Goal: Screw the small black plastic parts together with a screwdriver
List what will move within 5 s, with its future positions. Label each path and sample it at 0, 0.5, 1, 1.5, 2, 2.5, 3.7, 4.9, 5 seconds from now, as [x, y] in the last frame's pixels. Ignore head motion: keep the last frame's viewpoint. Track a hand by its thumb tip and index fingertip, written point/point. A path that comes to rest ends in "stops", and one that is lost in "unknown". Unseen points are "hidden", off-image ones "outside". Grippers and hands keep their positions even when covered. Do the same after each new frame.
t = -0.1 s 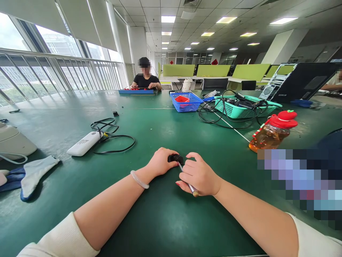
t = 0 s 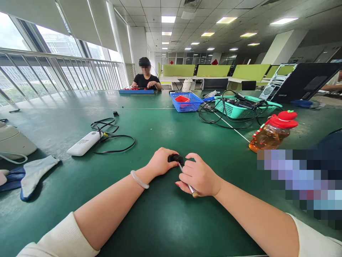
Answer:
slim screwdriver with gold cap: [188, 180] [190, 175] [199, 158] [204, 153] [197, 157] [196, 163] [200, 151] [203, 154] [203, 155]
square black plastic housing: [176, 159] [175, 158] [177, 158] [177, 160] [175, 158] [175, 159] [175, 159] [174, 173] [162, 180]
left hand: [178, 163]/[180, 157] [178, 163]/[180, 155] [179, 163]/[179, 156] [178, 165]/[180, 156] [178, 165]/[178, 155] [178, 166]/[178, 155] [167, 153]/[170, 152] [176, 175]/[179, 175] [163, 182]/[166, 181]
right hand: [178, 179]/[185, 184] [182, 174]/[187, 179] [195, 152]/[194, 162] [201, 142]/[201, 156] [190, 148]/[194, 160] [188, 155]/[192, 168] [195, 143]/[195, 153] [200, 143]/[200, 157] [200, 143]/[199, 157]

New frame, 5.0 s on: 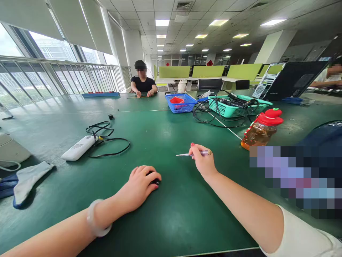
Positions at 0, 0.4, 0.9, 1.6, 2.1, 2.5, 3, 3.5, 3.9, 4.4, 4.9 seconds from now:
slim screwdriver with gold cap: [194, 154] [193, 154] [192, 154] [191, 155] [191, 155] [191, 155] [191, 156] [192, 155] [186, 153] [191, 163] [183, 175]
square black plastic housing: [155, 181] [87, 188] [78, 186] [78, 186] [78, 186] [78, 186] [79, 183] [75, 186] [152, 168] [172, 159] [170, 158]
flat black plastic cover: hidden hidden [62, 192] [62, 192] [66, 190] [68, 188] [72, 187] [69, 188] [117, 174] [167, 159] [166, 158]
left hand: [156, 183]/[160, 182] [89, 189]/[95, 185] [62, 179]/[70, 174] [73, 190]/[78, 177] unknown
right hand: [191, 143]/[191, 157] [189, 144]/[190, 158] [189, 145]/[190, 158] [188, 145]/[190, 158] [188, 145]/[189, 158] [188, 146]/[189, 159] [188, 146]/[189, 159] [188, 146]/[189, 159] [181, 151]/[182, 155] [184, 159]/[186, 166] [175, 174]/[180, 177]

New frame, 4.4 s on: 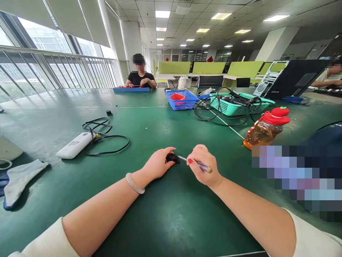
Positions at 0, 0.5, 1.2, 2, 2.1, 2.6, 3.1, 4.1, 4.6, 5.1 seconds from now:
slim screwdriver with gold cap: [195, 163] [186, 175] [185, 173] [200, 153] [198, 155] [192, 158] [194, 164] [191, 163] [187, 159] [203, 149]
flat black plastic cover: [169, 158] [167, 157] [166, 156] [168, 159] [168, 159] [168, 160] [167, 161] [168, 163] [165, 161] [164, 150]
left hand: [173, 162]/[176, 150] [172, 161]/[174, 154] [171, 160]/[173, 152] [174, 164]/[177, 154] [174, 165]/[177, 154] [175, 166]/[178, 155] [175, 170]/[179, 156] [175, 169]/[179, 157] [173, 163]/[179, 155] [160, 151]/[166, 147]
right hand: [188, 159]/[189, 167] [178, 175]/[183, 178] [176, 172]/[182, 176] [195, 142]/[195, 157] [193, 144]/[194, 158] [184, 151]/[188, 162] [186, 155]/[191, 169] [183, 157]/[187, 168] [179, 160]/[181, 164] [202, 139]/[197, 151]

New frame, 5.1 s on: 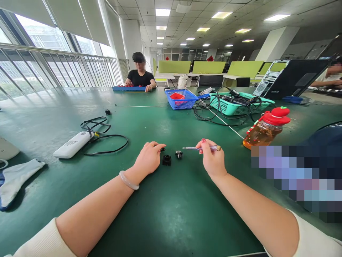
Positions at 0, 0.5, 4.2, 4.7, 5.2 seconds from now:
slim screwdriver with gold cap: [202, 148] [196, 150] [191, 157] stops
left hand: [159, 150]/[165, 147] [171, 158]/[172, 153] unknown
right hand: [202, 139]/[196, 151] [194, 142]/[192, 154] [190, 147]/[188, 160] stops

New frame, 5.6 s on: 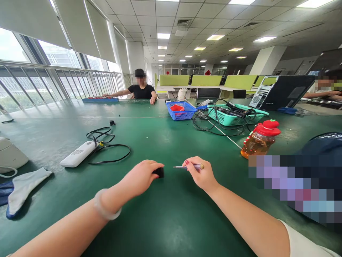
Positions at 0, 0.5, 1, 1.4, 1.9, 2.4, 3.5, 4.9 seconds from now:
slim screwdriver with gold cap: [189, 167] [181, 173] [179, 181] [177, 185] [172, 184] [171, 175] [178, 171] [185, 164]
square black plastic housing: [159, 172] [165, 165] [166, 166] [166, 166] [166, 166] [166, 165] [165, 164] [167, 168]
left hand: [155, 175]/[163, 168] [167, 169]/[168, 157] [168, 170]/[169, 161] [167, 169]/[169, 161] [166, 169]/[169, 160] [166, 169]/[169, 161] [168, 169]/[168, 160] [170, 176]/[171, 162]
right hand: [186, 161]/[183, 169] [179, 174]/[177, 175] [174, 182]/[175, 182] [171, 186]/[177, 187] [170, 190]/[169, 185] [176, 183]/[168, 185] [180, 174]/[176, 175] [185, 163]/[185, 163]

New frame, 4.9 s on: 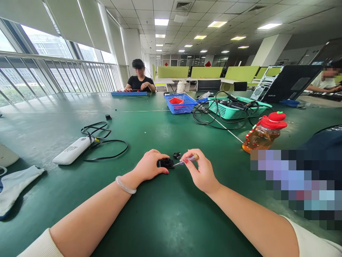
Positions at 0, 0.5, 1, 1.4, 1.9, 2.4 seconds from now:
slim screwdriver with gold cap: [186, 161] [184, 162] [193, 151] [194, 150] [188, 154] [190, 152]
square black plastic housing: [167, 163] [167, 164] [166, 163] [166, 163] [161, 159] [172, 172]
small black insert with metal contacts: [177, 156] [177, 156] [177, 156] [177, 156] [172, 160] hidden
flat black plastic cover: [161, 163] [162, 163] [162, 151] hidden hidden hidden
left hand: [169, 172]/[170, 158] [169, 170]/[171, 158] [161, 155]/[164, 147] [159, 155]/[162, 156] [165, 161]/[168, 153] [178, 175]/[179, 171]
right hand: [185, 159]/[185, 159] [184, 164]/[182, 163] [194, 151]/[194, 150] [196, 147]/[195, 147] [190, 151]/[190, 151] [193, 149]/[192, 149]

